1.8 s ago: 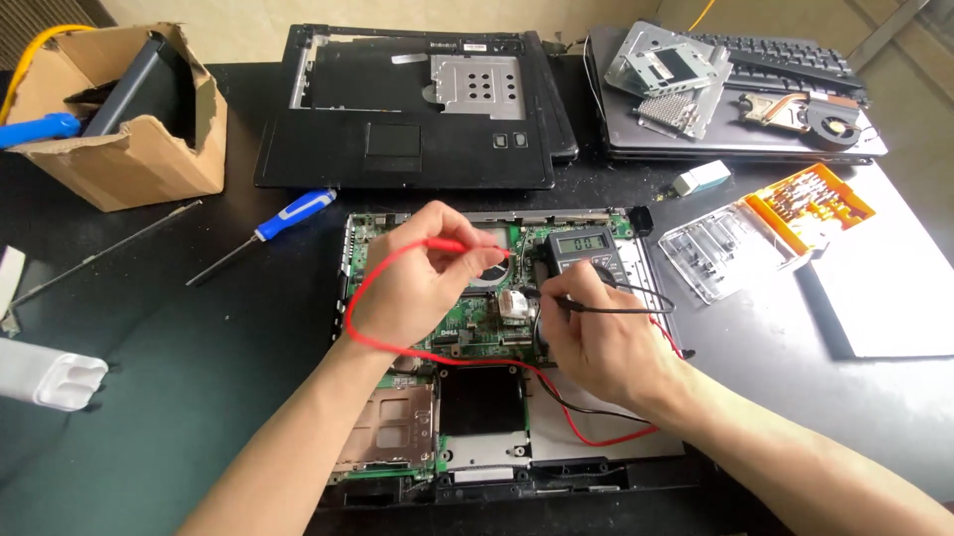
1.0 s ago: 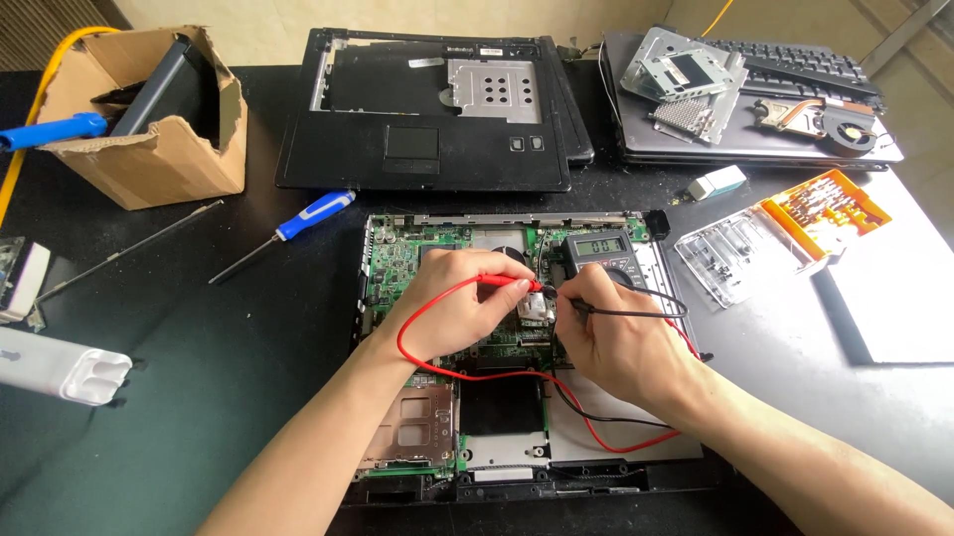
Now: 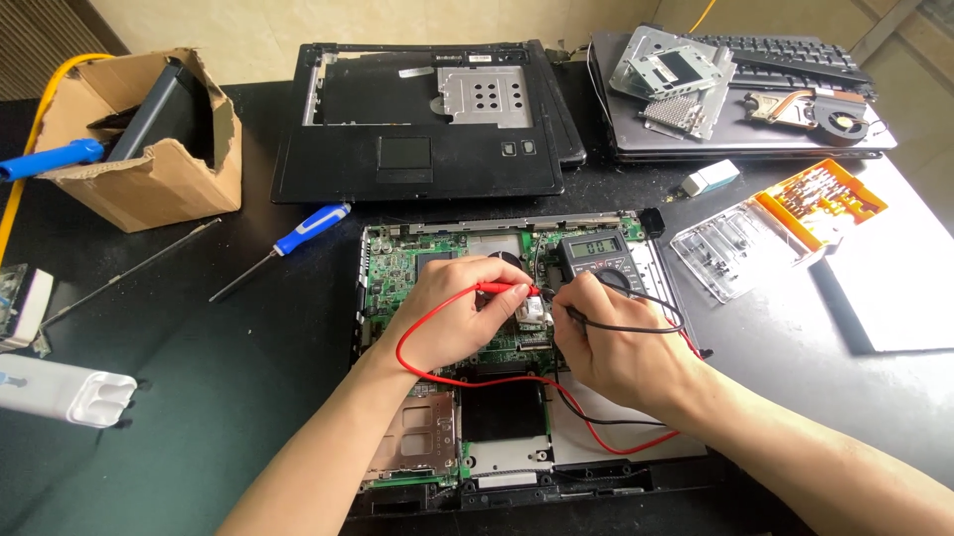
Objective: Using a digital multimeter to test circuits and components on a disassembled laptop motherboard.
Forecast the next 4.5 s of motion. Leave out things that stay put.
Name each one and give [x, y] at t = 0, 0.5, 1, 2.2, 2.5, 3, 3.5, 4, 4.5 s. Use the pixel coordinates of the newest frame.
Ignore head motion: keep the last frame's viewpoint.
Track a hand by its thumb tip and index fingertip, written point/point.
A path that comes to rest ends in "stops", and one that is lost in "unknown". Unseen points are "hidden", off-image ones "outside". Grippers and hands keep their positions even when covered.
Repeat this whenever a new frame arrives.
red multimeter probe: [513, 289] [513, 283] [519, 287] [520, 288] [520, 290] [519, 288] [521, 291] [527, 342] [540, 352]
black multimeter probe: [563, 308] [568, 306] [571, 307] [574, 303] [655, 217] [612, 240] [601, 260] [623, 220] [607, 221]
black digital multimeter: [605, 275] [605, 275] [605, 275] [605, 275] [605, 275] [611, 291] stops
left hand: [525, 284]/[531, 290] [528, 279]/[529, 284] [540, 284]/[538, 291] [541, 287]/[537, 292] [542, 288]/[538, 291] [540, 286]/[539, 292] [540, 286]/[540, 293] [559, 339]/[570, 332] [557, 366]/[589, 346]
right hand: [566, 307]/[563, 306] [565, 306]/[568, 309] [564, 308]/[568, 307] [568, 305]/[574, 308] [638, 237]/[639, 241] [602, 276]/[612, 273] [603, 275]/[611, 276] [633, 275]/[646, 269] [615, 298]/[637, 268]

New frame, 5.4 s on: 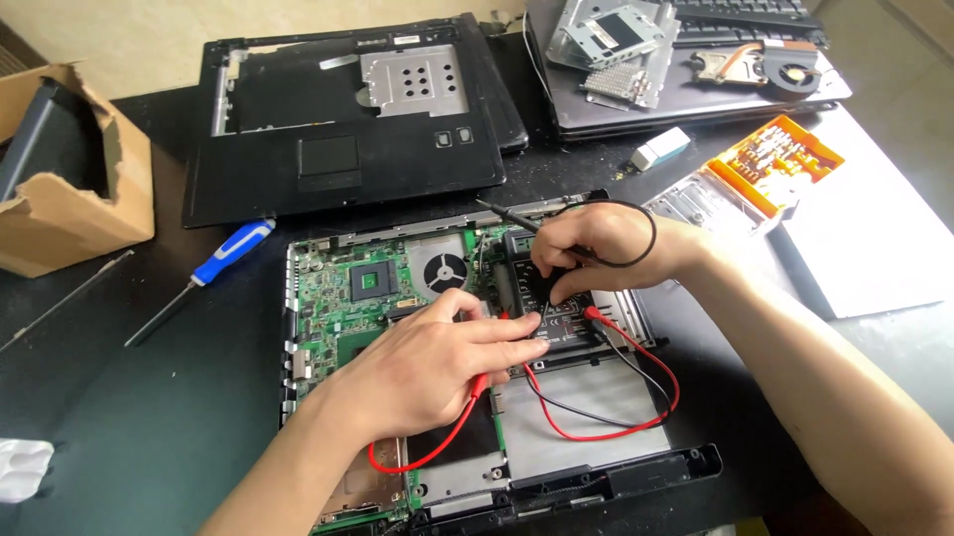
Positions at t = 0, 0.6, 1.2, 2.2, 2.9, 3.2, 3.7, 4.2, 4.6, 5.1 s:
red multimeter probe: [486, 365] [482, 369] [452, 295] [453, 304] [467, 310] stops
black multimeter probe: [525, 225] [580, 252] [526, 308] [513, 323] [515, 330] [514, 328] [515, 327] [517, 336] stops
left hand: [509, 375]/[538, 350] [511, 369]/[539, 348] [468, 312]/[479, 300] [459, 306]/[478, 296] [469, 319]/[487, 311] stops
right hand: [547, 303]/[575, 269] [587, 224]/[522, 236] [512, 323]/[523, 316] [511, 318]/[517, 334] [510, 321]/[521, 334] [511, 319]/[519, 332] [508, 320]/[520, 328] [503, 318]/[515, 330] [489, 329]/[502, 342] [483, 339]/[504, 338]

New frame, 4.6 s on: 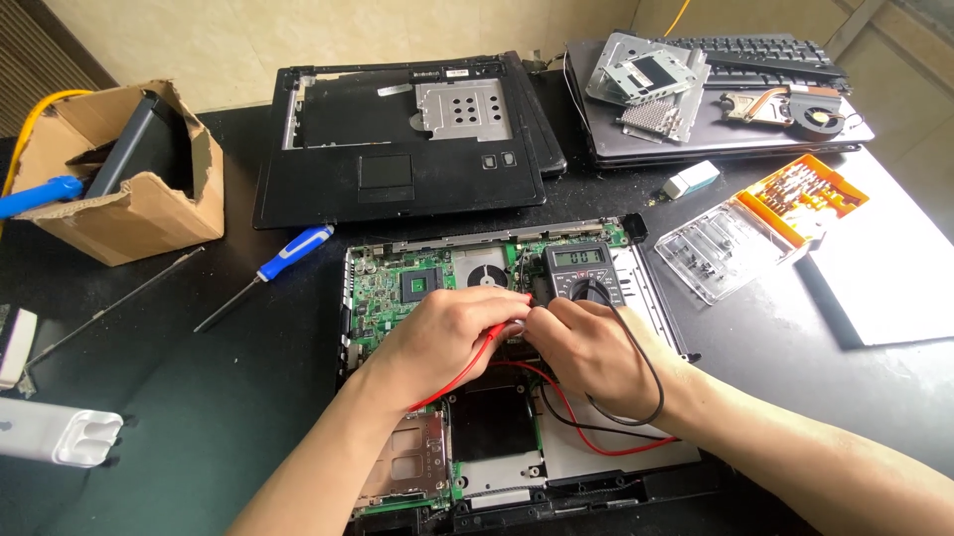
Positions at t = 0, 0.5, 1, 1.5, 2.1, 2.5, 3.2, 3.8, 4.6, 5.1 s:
black multimeter probe: [558, 345] [553, 343] [550, 339] [549, 331] stops

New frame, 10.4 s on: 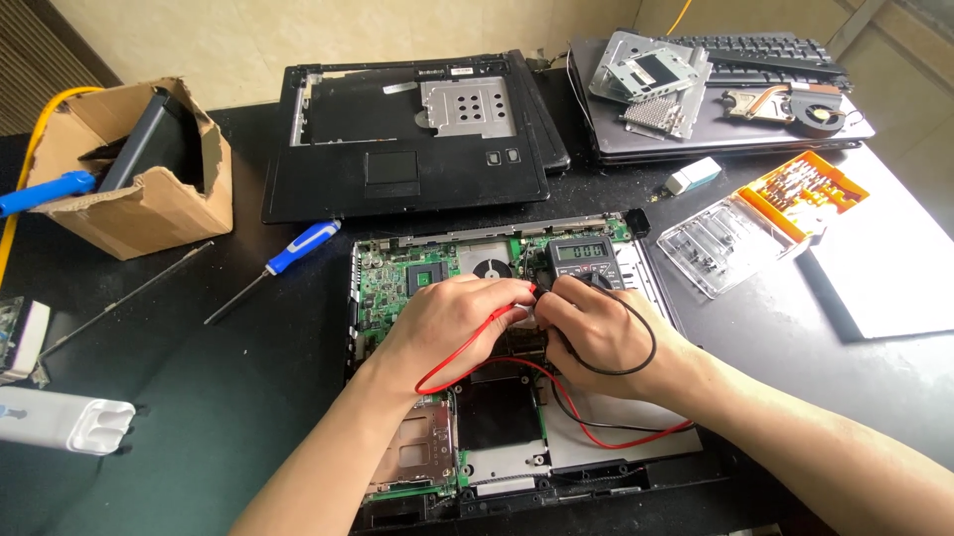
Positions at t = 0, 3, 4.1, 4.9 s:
red multimeter probe: [517, 298] hidden [389, 240] [395, 268]
black multimeter probe: [552, 317] [587, 260] [451, 272] [441, 280]
right hand: [555, 330]/[552, 327] [621, 283]/[559, 290] [448, 281]/[430, 267] [435, 283]/[423, 267]

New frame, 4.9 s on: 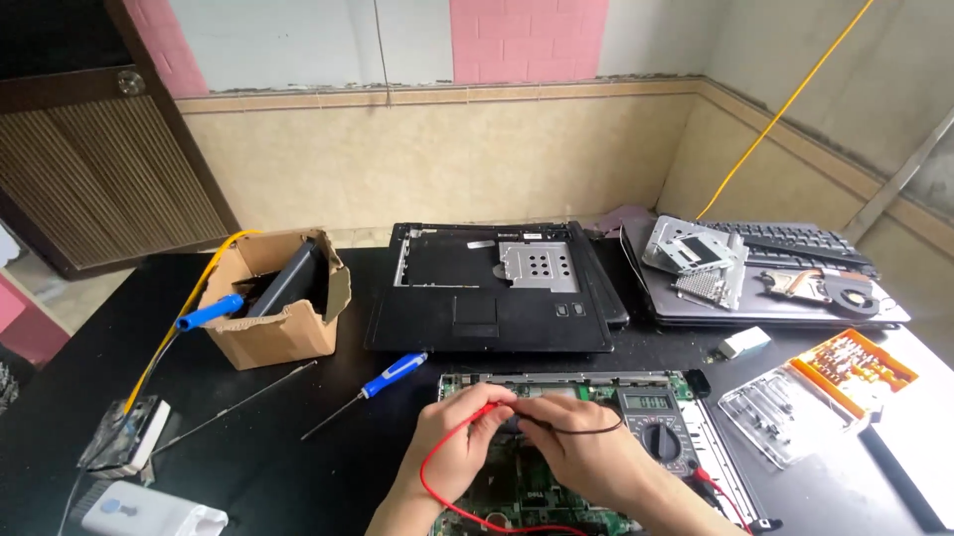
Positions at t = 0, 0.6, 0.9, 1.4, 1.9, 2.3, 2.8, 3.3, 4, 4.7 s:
left hand: [506, 404]/[511, 397] [490, 424]/[520, 401] [500, 418]/[516, 401] [517, 416]/[519, 395] [501, 407]/[512, 390] [488, 399]/[509, 390] [498, 395]/[512, 382] [520, 414]/[526, 400] stops
right hand: [525, 421]/[512, 405] [526, 430]/[513, 407] [527, 433]/[514, 410] [529, 435]/[521, 407] [534, 443]/[524, 402] [529, 447]/[521, 414] [526, 475]/[525, 422] [534, 465]/[527, 413] [572, 445]/[537, 411] [566, 446]/[541, 431]

